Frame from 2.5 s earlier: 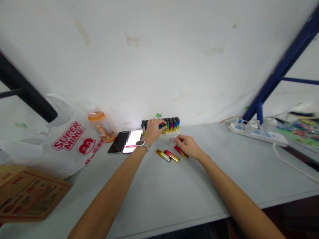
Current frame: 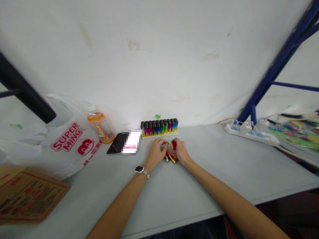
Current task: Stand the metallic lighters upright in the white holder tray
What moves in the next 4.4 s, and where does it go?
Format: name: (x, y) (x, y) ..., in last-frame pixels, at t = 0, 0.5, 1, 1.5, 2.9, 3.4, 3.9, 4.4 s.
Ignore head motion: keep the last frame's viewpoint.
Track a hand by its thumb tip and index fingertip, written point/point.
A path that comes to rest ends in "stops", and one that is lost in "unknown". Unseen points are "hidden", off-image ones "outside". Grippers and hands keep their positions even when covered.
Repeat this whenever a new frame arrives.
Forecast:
red and gold metallic lighter: (174, 145) (176, 145) (175, 145) (173, 147) (177, 126) stops
pink and gold metallic lighter: (171, 157) (171, 157) (171, 157) (171, 157) (171, 157) (174, 155) (174, 149) (167, 136)
left hand: (167, 144)/(169, 146) (167, 144)/(168, 146) (167, 144)/(169, 146) (167, 144)/(168, 146) (168, 145)/(169, 146) (176, 150)/(177, 144) (171, 150)/(175, 150) (167, 138)/(168, 136)
right hand: (174, 137)/(173, 148) (175, 137)/(174, 148) (174, 138)/(174, 149) (170, 138)/(170, 141) (177, 125)/(174, 123) (178, 130)/(178, 120) (181, 134)/(179, 130) (173, 130)/(169, 133)

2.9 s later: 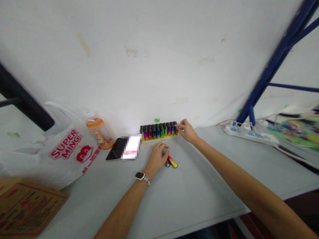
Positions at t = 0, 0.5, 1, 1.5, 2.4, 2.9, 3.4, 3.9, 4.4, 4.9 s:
pink and gold metallic lighter: (172, 162) (175, 159) (174, 153) (167, 140) (163, 151) stops
left hand: (168, 149)/(170, 150) (176, 154)/(177, 148) (171, 155)/(175, 155) (168, 142)/(168, 140) (169, 147)/(166, 156) (166, 147)/(166, 154) (168, 146)/(164, 156) (166, 147)/(168, 153) (162, 145)/(165, 157) (156, 143)/(164, 156)
right hand: (177, 128)/(173, 127) (178, 133)/(178, 123) (181, 138)/(179, 134) (173, 134)/(168, 137) (171, 139)/(166, 144) (170, 140)/(166, 146) (169, 140)/(166, 147) (169, 140)/(165, 147) (166, 147)/(165, 146) (162, 149)/(162, 149)

